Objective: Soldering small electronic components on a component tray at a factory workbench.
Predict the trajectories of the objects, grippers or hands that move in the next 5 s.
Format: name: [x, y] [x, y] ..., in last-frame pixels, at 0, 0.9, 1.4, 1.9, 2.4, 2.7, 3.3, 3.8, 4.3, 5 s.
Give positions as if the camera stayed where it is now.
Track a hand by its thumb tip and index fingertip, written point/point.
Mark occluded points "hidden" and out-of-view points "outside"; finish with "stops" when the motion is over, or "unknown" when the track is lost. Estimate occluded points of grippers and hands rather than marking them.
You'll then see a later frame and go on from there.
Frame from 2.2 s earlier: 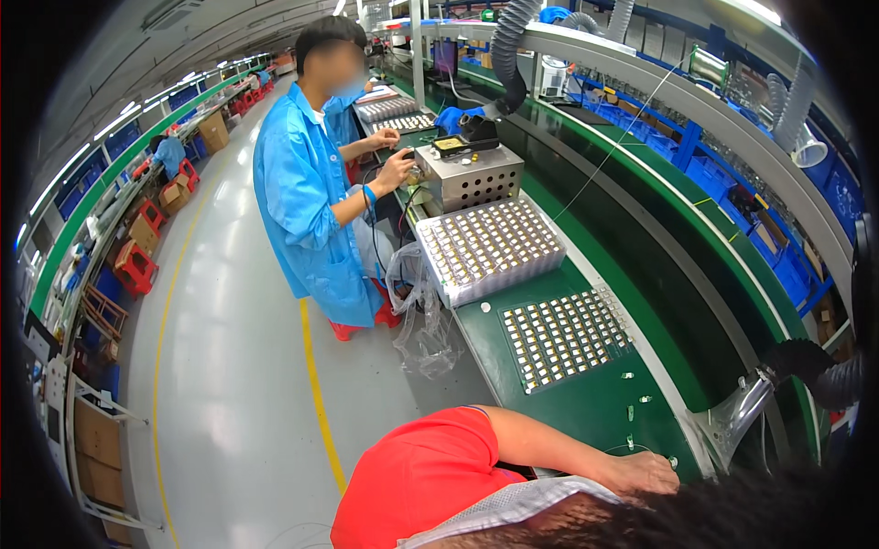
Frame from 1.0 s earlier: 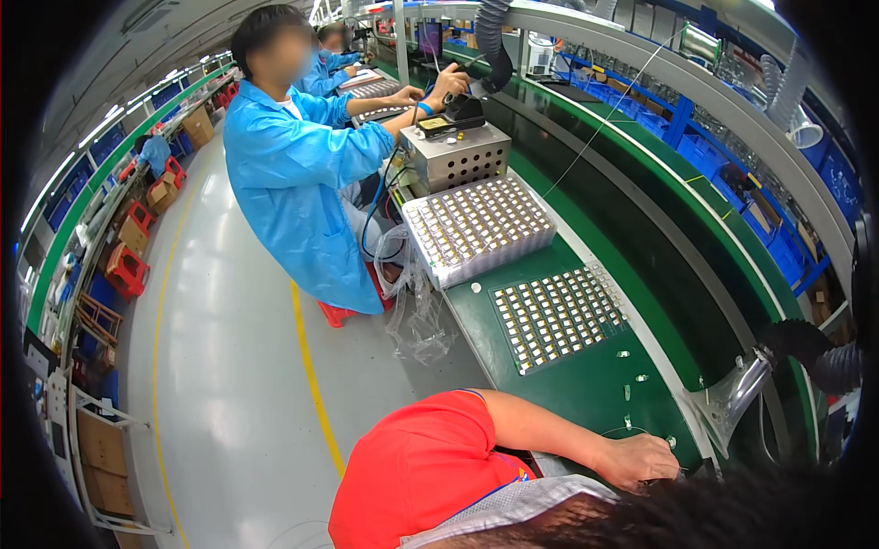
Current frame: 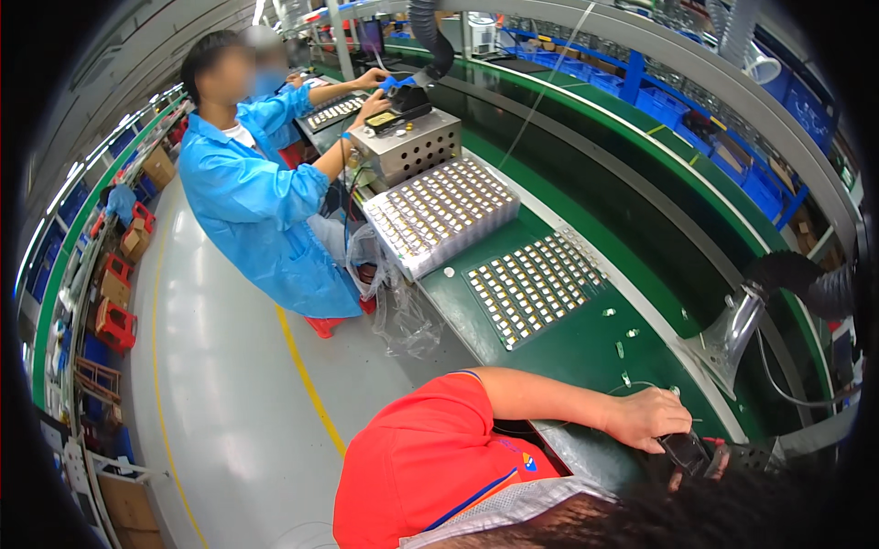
black square fan with wire grille and red connector: [684, 453] [721, 446] [714, 445] [701, 420] [707, 422] [697, 407] [696, 399] [683, 405] [693, 416] [705, 414]
thin silver solder wire: [643, 383] [678, 372] [663, 400] [679, 363] [656, 357] [642, 353] hidden hidden hidden hidden
left hand: [657, 451]/[681, 431] [654, 405]/[673, 380] [640, 424]/[653, 411] [649, 415]/[685, 374] [673, 420]/[690, 392] [676, 411]/[694, 379] [681, 403]/[701, 365] [683, 395]/[698, 358] [685, 397]/[702, 366] [688, 399]/[703, 368]
right hand: [681, 465]/[724, 451] [706, 486]/[737, 469] [703, 482]/[734, 463] [692, 446]/[718, 422] outside outside [758, 511]/[763, 502] [771, 520]/[770, 519] outside unknown

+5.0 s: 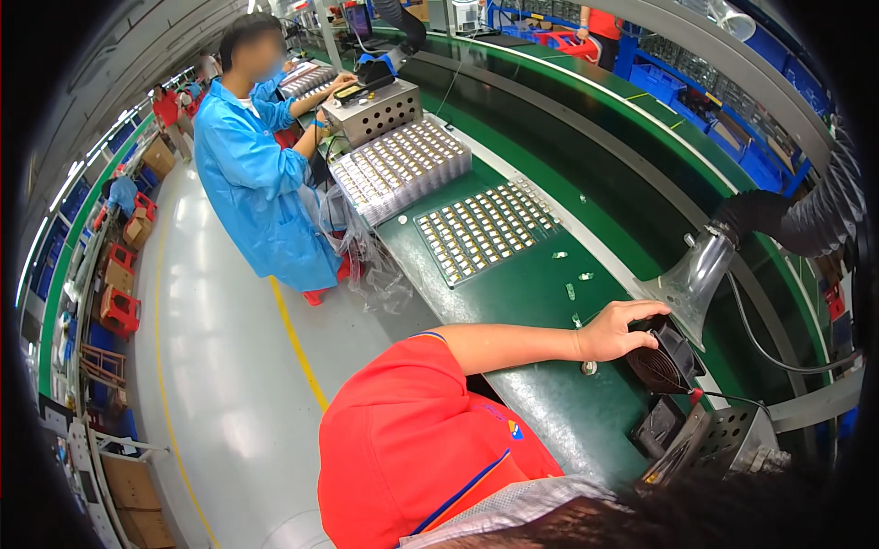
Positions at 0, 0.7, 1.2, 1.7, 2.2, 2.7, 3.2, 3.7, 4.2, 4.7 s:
black square fan with wire grille and red connector: [662, 357] [651, 363] [580, 343] hidden hidden hidden hidden hidden hidden hidden
black square fan with wire grille: hidden hidden hidden hidden [360, 83] [360, 83] [370, 86] [371, 89] [391, 76] [442, 81]
left hand: [650, 347]/[666, 313] [657, 344]/[671, 310] [406, 214]/[398, 210] [305, 166]/[301, 159] [293, 173]/[289, 169] [321, 129]/[321, 125] [304, 172]/[305, 168] [304, 194]/[306, 190] [311, 192]/[313, 191] [304, 188]/[305, 186]

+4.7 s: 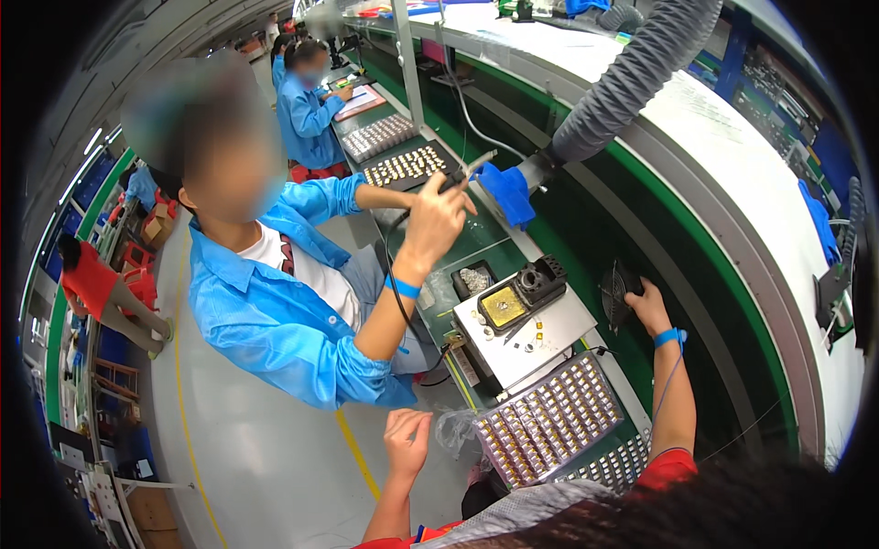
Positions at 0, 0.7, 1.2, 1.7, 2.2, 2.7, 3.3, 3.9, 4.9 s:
black square fan with wire grille: [618, 295] [672, 384] [677, 436] [674, 448] [669, 442] [668, 422] [660, 407] [666, 396] [665, 427]
left hand: [428, 419]/[429, 416] [495, 459]/[496, 457] [552, 478]/[548, 477] [560, 490]/[558, 487] [543, 484]/[540, 481] [504, 486]/[503, 481] [479, 486]/[478, 483] [442, 470]/[444, 465] [544, 54]/[541, 18]
right hand: [628, 298]/[628, 281] [653, 392]/[671, 361] [646, 443]/[666, 411] [644, 453]/[668, 418] [649, 439]/[671, 404] [655, 415]/[671, 381] [649, 401]/[663, 368] [652, 389]/[667, 358] [654, 418]/[672, 384]

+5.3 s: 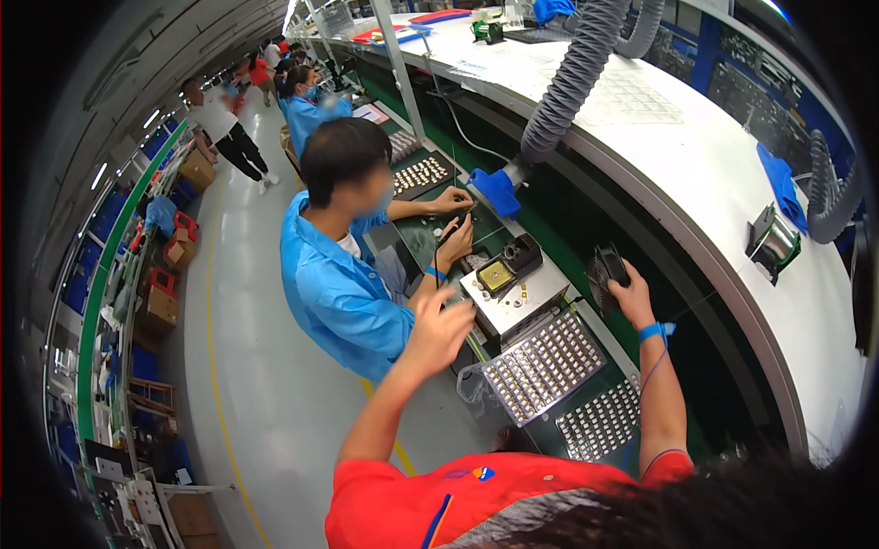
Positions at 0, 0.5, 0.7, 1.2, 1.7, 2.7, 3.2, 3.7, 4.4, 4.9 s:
black square fan with wire grille: [607, 274] [546, 243] [536, 244] [541, 238] [543, 242] hidden hidden hidden hidden hidden
thin silver solder wire: hidden hidden hidden hidden hidden hidden hidden hidden [643, 471] [674, 429]
left hand: [468, 330]/[471, 318] [464, 427]/[464, 422] [464, 433]/[464, 428] [483, 436]/[484, 430] [487, 435]/[488, 429] [574, 485]/[582, 482] unknown
right hand: [611, 284]/[620, 261] [552, 252]/[557, 235] [539, 254]/[541, 237] [546, 248]/[550, 233] [542, 252]/[548, 235] [702, 463]/[710, 396] outside outside [726, 523]/[728, 521] outside/[695, 548]

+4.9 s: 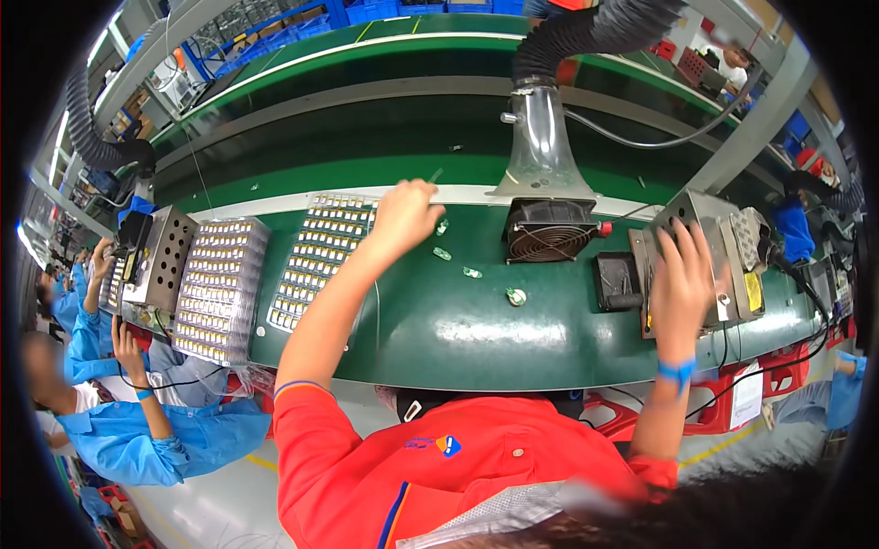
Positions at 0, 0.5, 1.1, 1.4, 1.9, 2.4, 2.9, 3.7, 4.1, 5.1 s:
black square fan with wire grille and red connector: [549, 231] [549, 231] [549, 231] [549, 231] [549, 231] [549, 231] [532, 224] [553, 225] stops
black-handled soldering iron: [776, 258] [776, 258] [776, 258] [776, 258] [776, 258] [776, 258] [776, 258] [776, 258] [781, 248] [616, 327]
thin silver solder wire: [434, 178] [405, 152] [417, 139] [480, 263] [538, 278] [552, 282] [533, 267] [500, 242] [546, 281] [518, 292]
small black square tray: [618, 281] [618, 281] [618, 281] [618, 281] [618, 281] [623, 252] stops
small green circuit board: [455, 147] [443, 151] [429, 157] [489, 290] [491, 293] [493, 296] stops
left hand: [444, 213]/[438, 193] [438, 149]/[439, 149] [418, 164]/[417, 159] [470, 290]/[472, 282] [520, 318]/[530, 298] [533, 314]/[540, 288] [505, 258]/[493, 231] [504, 278]/[505, 268] [529, 311]/[547, 300] [522, 294]/[530, 287]
right hand: [669, 264]/[671, 238] [724, 335]/[762, 331] [716, 327]/[770, 309] [718, 305]/[766, 296] [622, 322]/[649, 292] [609, 277]/[634, 249] [718, 359]/[726, 348] [759, 346]/[769, 331] [784, 249]/[781, 237] [612, 333]/[610, 320]

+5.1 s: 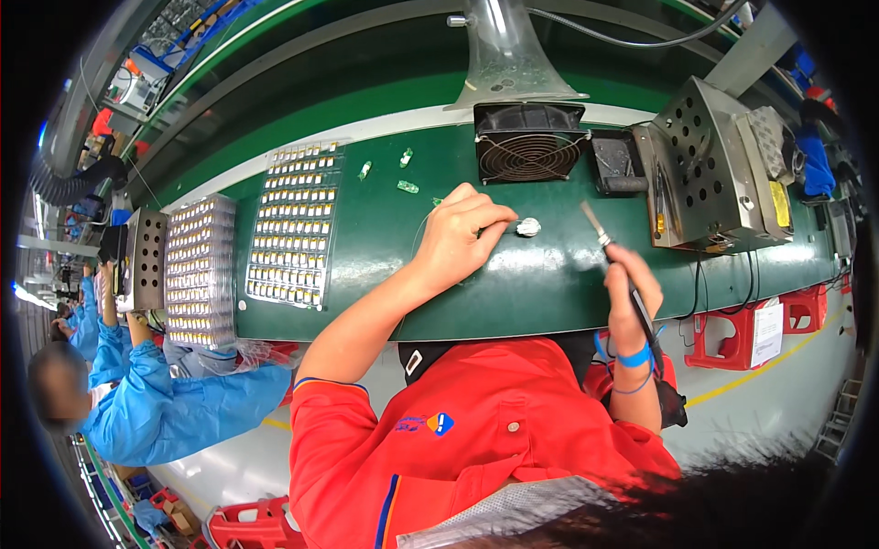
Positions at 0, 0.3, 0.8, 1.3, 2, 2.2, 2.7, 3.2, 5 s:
black-handled soldering iron: [615, 261] [583, 276] [580, 276] [586, 282] [577, 274] [576, 270] [578, 275] stops
thin silver solder wire: [497, 224] [500, 230] [502, 231] [472, 182] [335, 167] [388, 198] [375, 202] [293, 187] [520, 193]
small green circuit board: [471, 234] [471, 234] [471, 234] [471, 234] [471, 234] [471, 234] [471, 234] [471, 234] [528, 226]
left hand: [502, 225]/[510, 217] [503, 230]/[511, 225] [506, 232]/[514, 226] [446, 212]/[458, 206] [348, 186]/[345, 188] [389, 219]/[384, 217] [384, 227]/[379, 221] [299, 204]/[300, 190] [523, 232]/[521, 225]
right hand: [614, 266]/[611, 249] [587, 290]/[583, 277] [580, 290]/[580, 278] [595, 289]/[588, 275] [590, 280]/[582, 263] [589, 281]/[582, 263] [586, 281]/[582, 267] [584, 288]/[580, 269] [578, 287]/[578, 272]

